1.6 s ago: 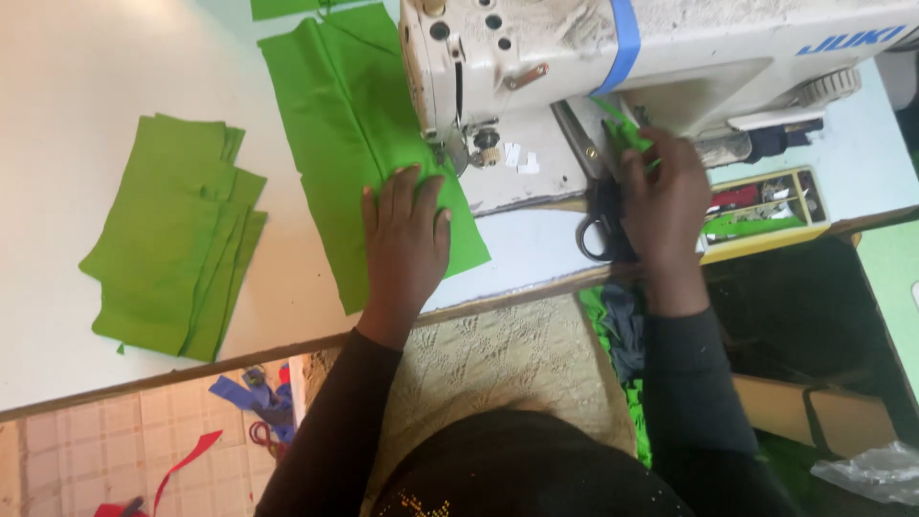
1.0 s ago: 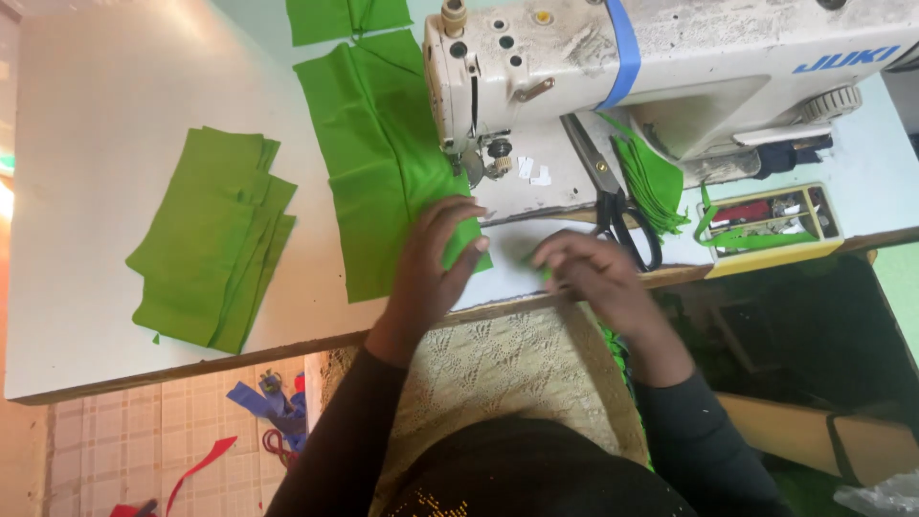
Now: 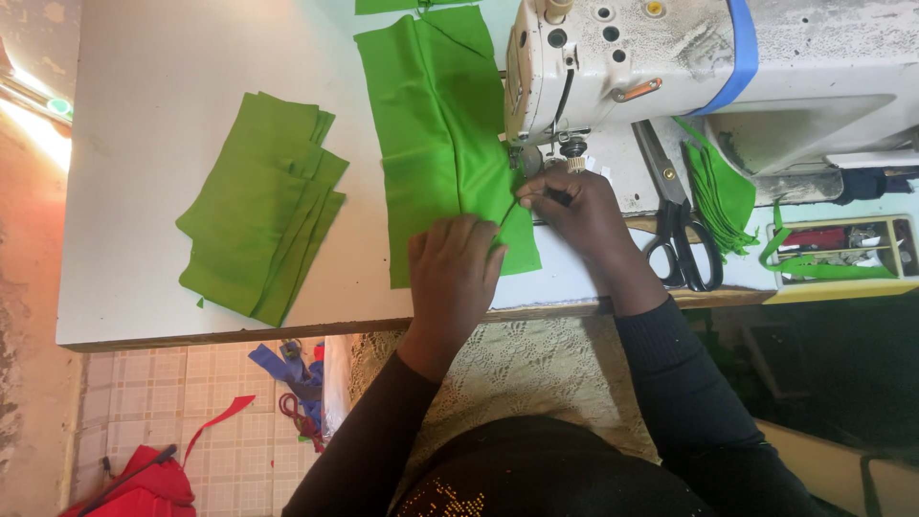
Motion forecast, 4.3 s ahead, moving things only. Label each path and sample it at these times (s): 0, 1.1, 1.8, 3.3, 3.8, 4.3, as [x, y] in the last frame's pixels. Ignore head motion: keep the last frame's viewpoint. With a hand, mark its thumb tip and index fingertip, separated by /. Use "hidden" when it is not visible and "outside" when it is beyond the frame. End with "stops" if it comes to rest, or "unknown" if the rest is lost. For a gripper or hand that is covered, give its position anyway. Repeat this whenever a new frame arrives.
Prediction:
green seamed fabric panel: [442, 146] [438, 111] [429, 76] stops
green seamed fabric panel: hidden hidden hidden [312, 284] [388, 264] [458, 290]
small green fabric triangle: [513, 223] [510, 194] [494, 161] [483, 171] stops
left hand: [499, 246]/[492, 233] [516, 205]/[516, 176] [507, 179]/[505, 138] [364, 233]/[375, 232] [490, 316]/[484, 305] [556, 328]/[558, 326]
right hand: [521, 202]/[519, 195] [542, 179]/[524, 159] [797, 197]/[796, 180] [476, 301]/[467, 248] [504, 322]/[491, 293] [581, 301]/[570, 305]

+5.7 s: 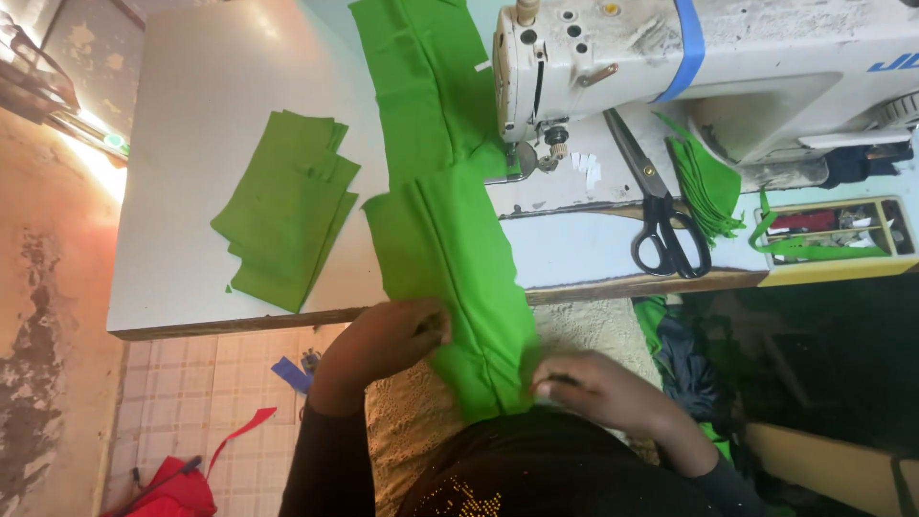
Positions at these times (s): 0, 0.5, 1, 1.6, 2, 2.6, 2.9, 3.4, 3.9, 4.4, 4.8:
green seamed fabric panel: [457, 287] [503, 286] [512, 275] [499, 278] [475, 279] [475, 279] [475, 279] [475, 279] [478, 282] stops
small green fabric triangle: hidden hidden [710, 167] [592, 231] [577, 239] [551, 270] [538, 248] [524, 227] [505, 199] [513, 191] [515, 183]
left hand: [441, 334]/[442, 325] [533, 262]/[544, 229] [540, 256]/[549, 224] [570, 266]/[567, 232] [533, 235]/[536, 223] [560, 297]/[525, 221] [526, 262]/[521, 251] [521, 249]/[516, 242] [500, 181]/[497, 175] [522, 209]/[508, 185] [529, 207]/[513, 170]
right hand: [544, 386]/[538, 395] [678, 237]/[674, 223] [692, 166]/[702, 164] [603, 227]/[600, 221] [603, 221]/[604, 220] [556, 253]/[558, 242] [552, 250]/[561, 233] [559, 222]/[561, 214] [518, 232]/[522, 223] [574, 210]/[574, 193] [774, 161]/[789, 135]

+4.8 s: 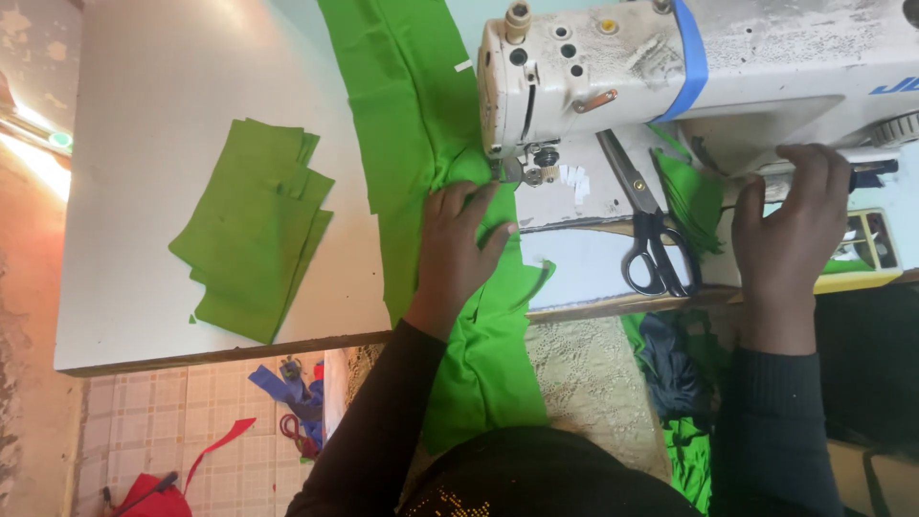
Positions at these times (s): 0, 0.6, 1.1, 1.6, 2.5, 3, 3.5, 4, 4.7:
green seamed fabric panel: [467, 313] [463, 305] [460, 299] [450, 293] [448, 260] [445, 257] [448, 255] [449, 258] [444, 241]
small green fabric triangle: [497, 208] [497, 200] [491, 191] [478, 199] [436, 106] stops
small green fabric triangle: [527, 281] [527, 281] [527, 281] [527, 281] [537, 236] [572, 258] stops
small white label: hidden hidden hidden hidden hidden [572, 223] [520, 273] [508, 251] [498, 228]
left hand: [511, 224]/[493, 185] [503, 222]/[488, 186] [502, 210]/[484, 168] [500, 219]/[480, 177] [510, 245]/[509, 242] [562, 272]/[555, 245] [510, 270]/[515, 263] [497, 248]/[493, 248] [491, 228]/[472, 196]
right hand: [766, 178]/[782, 152] [770, 175]/[765, 168] [770, 176]/[765, 169] [764, 174]/[761, 175] [581, 200]/[587, 195] [586, 229]/[585, 228] [535, 268]/[530, 270] [558, 263]/[556, 247] [507, 267]/[504, 236]

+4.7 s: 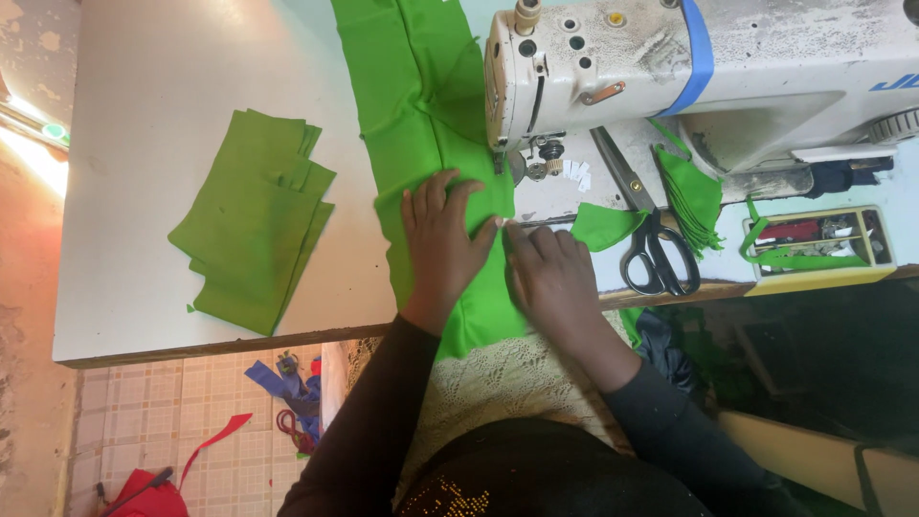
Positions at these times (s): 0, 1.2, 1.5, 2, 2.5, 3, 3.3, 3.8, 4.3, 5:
green seamed fabric panel: [449, 233] [446, 179] [446, 179] [446, 179] [442, 175] [444, 172] [443, 169] [430, 124] [429, 117] [431, 112]
small green fabric triangle: [606, 225] [555, 335] [526, 290] [505, 250] [507, 247] [514, 257] [513, 257] [494, 208] [497, 197] [490, 191]
small white label: [503, 221] [467, 81] stops
left hand: [496, 221]/[477, 188] [550, 297]/[565, 269] [511, 279]/[513, 275] [481, 277]/[478, 280] [481, 254]/[499, 237] [515, 268]/[518, 241] [520, 272]/[517, 242] [504, 217]/[502, 192] [498, 205]/[495, 194] [497, 201]/[492, 188]
right hand: [512, 259]/[509, 228] [555, 316]/[552, 318] [551, 279]/[548, 265] [512, 232]/[514, 214] [509, 229]/[508, 214] [538, 241]/[520, 215] [537, 241]/[518, 229] [518, 188]/[505, 168] [628, 222]/[640, 189] [812, 153]/[813, 144]

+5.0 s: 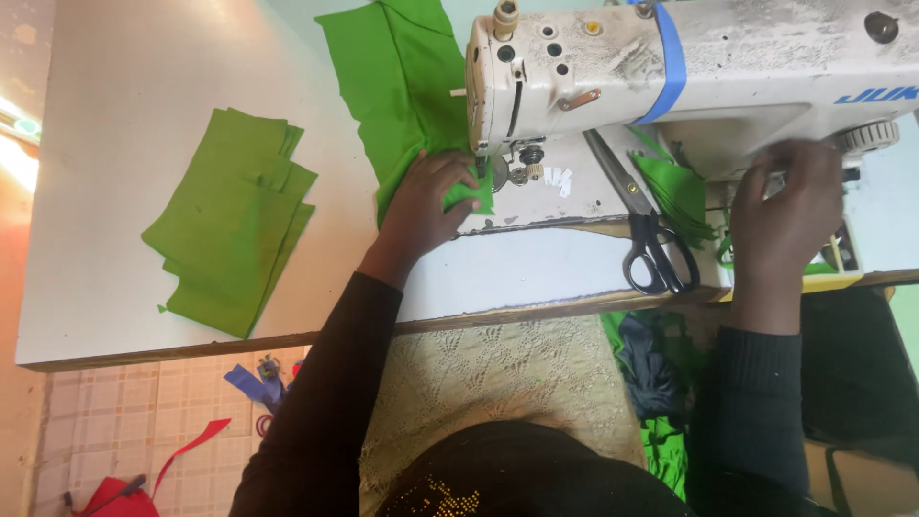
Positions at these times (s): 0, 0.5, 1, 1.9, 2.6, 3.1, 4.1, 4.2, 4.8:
green seamed fabric panel: [412, 115] [404, 90] stops
green seamed fabric panel: hidden hidden hidden [259, 271] [506, 337] [505, 325] [448, 313] stops
small green fabric triangle: [471, 194] [466, 182] [455, 172] stops
left hand: [477, 204]/[472, 191] [476, 195]/[465, 180] [384, 175]/[386, 177] [368, 263]/[367, 261] [523, 323]/[506, 299] [513, 310]/[504, 300] [395, 240]/[397, 227] [424, 240]/[434, 221] [493, 260]/[493, 229]
right hand: [779, 161]/[780, 153] [752, 182]/[746, 172] unknown

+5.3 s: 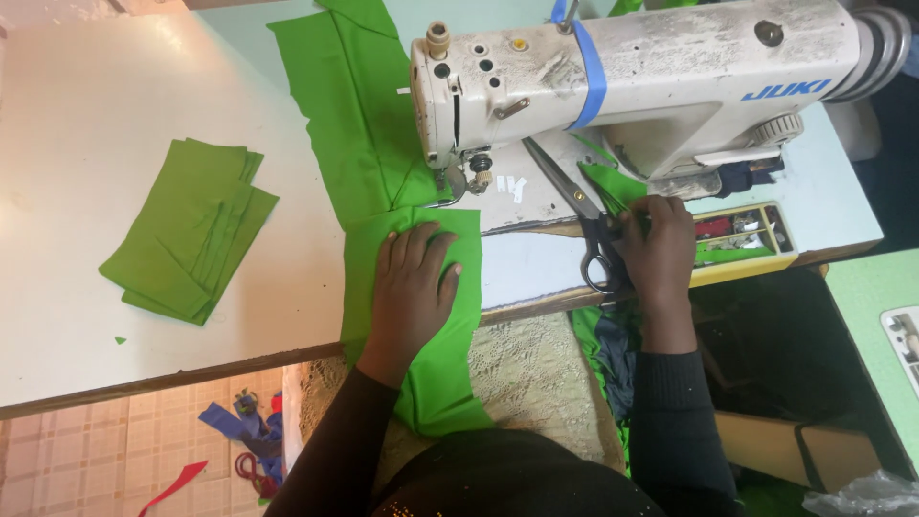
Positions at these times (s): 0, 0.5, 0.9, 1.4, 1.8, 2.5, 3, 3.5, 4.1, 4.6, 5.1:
small green fabric triangle: [627, 213] [523, 276] [488, 277] [498, 270] [515, 262] [450, 234] [453, 238] [453, 234] [448, 225] [440, 226] [434, 216]
left hand: [455, 264]/[452, 236] [497, 286]/[489, 250] [479, 268]/[478, 261] [502, 267]/[496, 278] [496, 249]/[488, 251] [423, 224]/[421, 216] [422, 227]/[420, 214] [444, 239]/[451, 212] [447, 238]/[450, 218] [457, 249]/[440, 208] [442, 232]/[430, 195]
right hand: [622, 219]/[636, 210] [547, 265]/[535, 258] [492, 272]/[514, 262] [488, 287]/[479, 267] [545, 235]/[532, 227] [462, 271]/[465, 257] [466, 273]/[464, 267] [476, 269]/[475, 260] [466, 261]/[464, 258] [528, 251]/[525, 242] [680, 166]/[683, 146]

